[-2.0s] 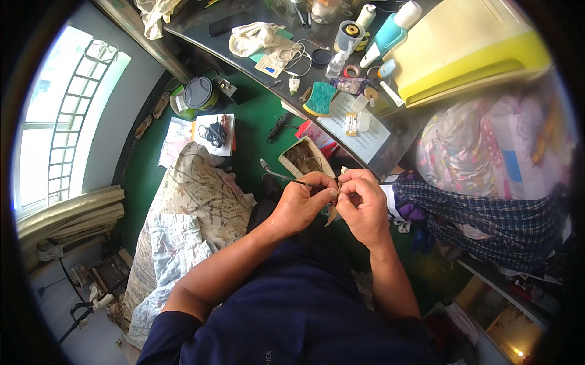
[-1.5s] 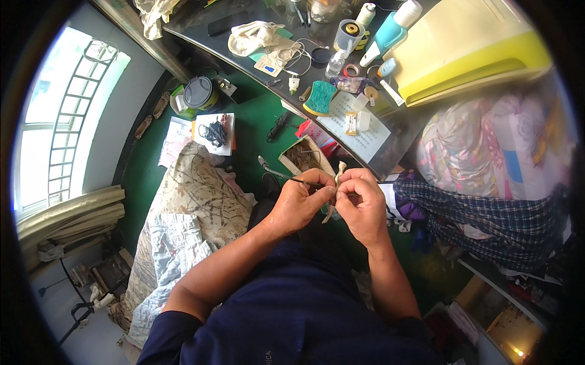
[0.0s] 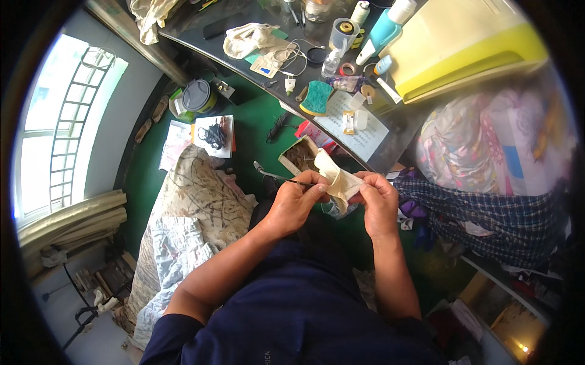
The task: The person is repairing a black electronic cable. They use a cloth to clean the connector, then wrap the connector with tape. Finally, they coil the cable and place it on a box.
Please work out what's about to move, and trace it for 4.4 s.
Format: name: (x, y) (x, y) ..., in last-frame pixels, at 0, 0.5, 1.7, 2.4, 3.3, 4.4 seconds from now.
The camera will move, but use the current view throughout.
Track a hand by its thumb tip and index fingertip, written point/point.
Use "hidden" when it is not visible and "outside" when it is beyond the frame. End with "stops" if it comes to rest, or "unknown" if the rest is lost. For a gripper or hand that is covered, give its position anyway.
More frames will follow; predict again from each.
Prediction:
black USB cable: (287, 180) (278, 180) (272, 178) (281, 180) (290, 185) (294, 177)
small beige wiping cloth: (342, 184) (352, 186) (374, 198) (398, 136) (307, 164) (308, 178)
creased beige cloth: (335, 180) (343, 189) (321, 184) (380, 129) stops
left hand: (323, 186)/(327, 186) (314, 183)/(317, 187) (307, 186)/(309, 190) (314, 198)/(313, 199) (318, 205)/(309, 205) (296, 171)/(293, 175)
right hand: (363, 185)/(358, 186) (385, 179)/(380, 178) (368, 200)/(369, 196) (395, 136)/(400, 132) (313, 147)/(302, 149) (300, 181)/(309, 179)

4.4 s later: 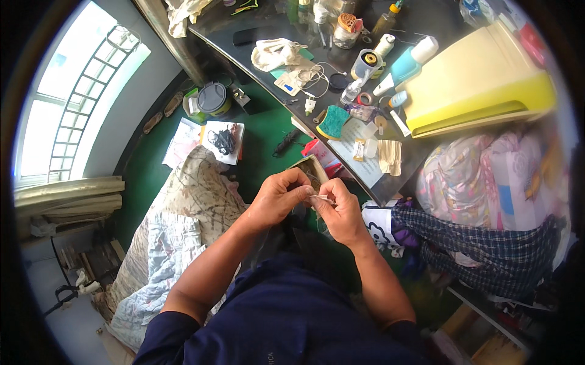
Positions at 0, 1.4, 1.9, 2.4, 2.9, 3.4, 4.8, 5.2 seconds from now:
black USB cable: (308, 194) (307, 181) (289, 164) (259, 148) (231, 144) (210, 150) (190, 172) (206, 171)
small beige wiping cloth: (321, 197) (319, 196) (326, 203) (330, 205) (339, 211) (338, 209) (349, 210) (350, 209)
left hand: (312, 190)/(308, 192) (292, 163)/(304, 164) (259, 132)/(268, 139) (185, 97)/(196, 100) (119, 81)/(126, 81) (72, 90)/(79, 87) (35, 138)/(37, 136) (73, 129)/(76, 126)
right hand: (313, 199)/(321, 198) (322, 200)/(319, 203) (328, 202)/(326, 200) (331, 204)/(329, 204) (336, 207)/(336, 207) (334, 208)/(335, 206) (349, 208)/(348, 209) (351, 202)/(342, 207)

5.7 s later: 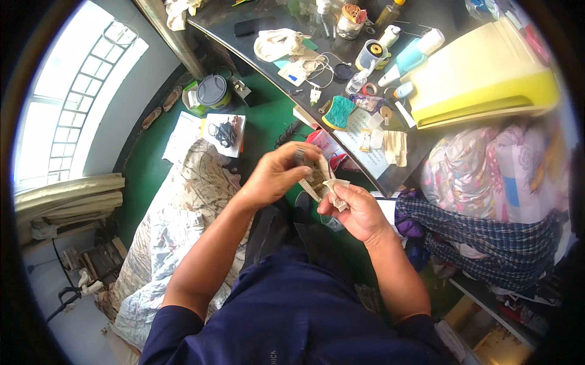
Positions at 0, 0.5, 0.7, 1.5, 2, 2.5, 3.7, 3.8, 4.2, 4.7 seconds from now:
black USB cable: (305, 164) (319, 171) (319, 171) (318, 177) (317, 177) (318, 181) (330, 188) stops
left hand: (308, 171)/(318, 159) (326, 180)/(327, 177) (326, 181)/(326, 178) (322, 182)/(320, 177) (323, 186)/(325, 180) (324, 190)/(325, 187) (325, 191)/(324, 186) (323, 190)/(323, 184) (324, 196)/(323, 189) (322, 192)/(322, 191)
right hand: (339, 184)/(332, 198) (346, 180)/(337, 197) (345, 182)/(335, 195) (338, 196)/(343, 186) (347, 193)/(346, 187) (361, 185)/(349, 185) (353, 197)/(348, 186) (353, 200)/(350, 187) (345, 192)/(343, 189) (354, 191)/(351, 185)

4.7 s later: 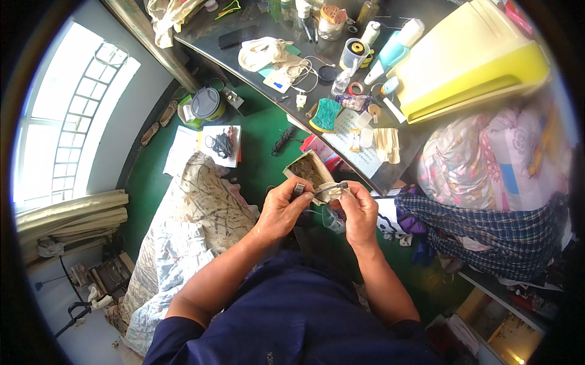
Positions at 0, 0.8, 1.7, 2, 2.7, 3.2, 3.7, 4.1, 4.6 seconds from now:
small beige wiping cloth: (328, 192) (322, 194) (324, 189) (315, 190) (321, 192) (331, 191) (341, 192) (344, 186) (338, 188)
right hand: (342, 193)/(338, 187) (328, 195)/(326, 194) (332, 189)/(328, 178) (316, 189)/(313, 190) (322, 192)/(317, 190) (338, 189)/(333, 187) (341, 188)/(340, 187) (343, 184)/(340, 180) (334, 191)/(328, 183)

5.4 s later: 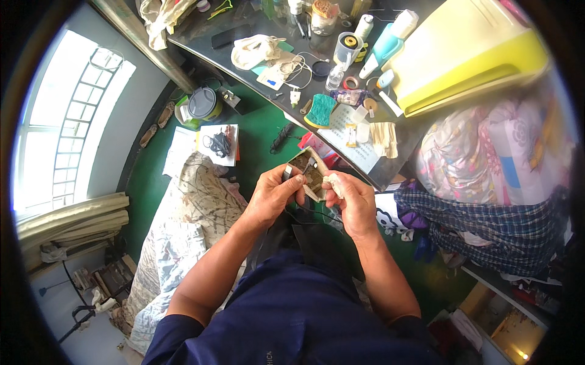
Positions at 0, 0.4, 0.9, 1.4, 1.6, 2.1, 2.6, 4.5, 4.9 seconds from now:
black USB cable: (302, 178) (302, 175) (303, 179) (307, 182) (302, 180) (295, 188) (286, 193) (270, 175) (275, 167)
small beige wiping cloth: (334, 184) (315, 172) (312, 170) (311, 174) (311, 175) (302, 190) (292, 196) (294, 199) hidden
left hand: (301, 178)/(303, 182) (301, 177)/(304, 182) (308, 182)/(308, 186) (313, 191)/(308, 187) (306, 186)/(301, 177) (298, 193)/(298, 188) (284, 197)/(288, 191) (239, 184)/(248, 183) (281, 195)/(286, 194)
right hand: (339, 177)/(326, 175) (322, 174)/(316, 167) (318, 172)/(317, 172) (312, 177)/(308, 175) (312, 180)/(308, 176) (304, 196)/(305, 190) (296, 200)/(300, 196) (294, 203)/(298, 200) (288, 209)/(293, 206)

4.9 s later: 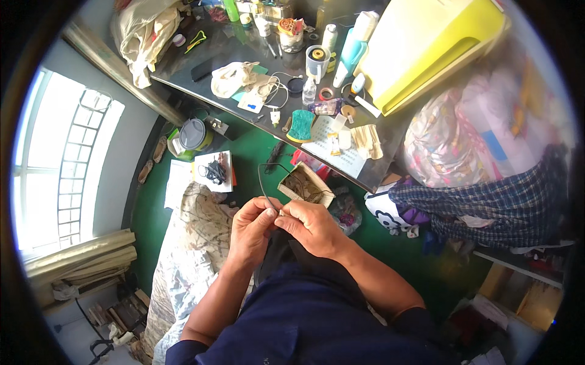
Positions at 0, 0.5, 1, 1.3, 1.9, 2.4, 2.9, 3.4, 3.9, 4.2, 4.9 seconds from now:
black USB cable: (261, 185) (263, 192) (238, 195) (224, 193) (270, 196) (259, 175) (261, 185) (259, 189) (251, 193) (248, 194) (236, 200)
small beige wiping cloth: hidden hidden hidden hidden hidden (303, 218) (308, 212) (311, 205) (306, 208) (302, 218) (321, 219)
left hand: (270, 210)/(275, 208) (223, 177)/(230, 179) (163, 163)/(170, 165) (135, 163)/(141, 164) (245, 190)/(250, 197) (269, 184)/(276, 191) (271, 190)/(279, 198) (264, 193)/(272, 200) (258, 192)/(265, 197) (257, 193)/(264, 198) (250, 200)/(255, 204)
right hand: (279, 222)/(284, 219) (292, 221)/(299, 218) (306, 220)/(310, 214) (324, 224)/(327, 220) (313, 206)/(316, 212) (307, 212)/(302, 222) (314, 204)/(306, 208) (319, 203)/(309, 203) (315, 207)/(308, 202) (304, 220)/(299, 211) (318, 214)/(318, 210)

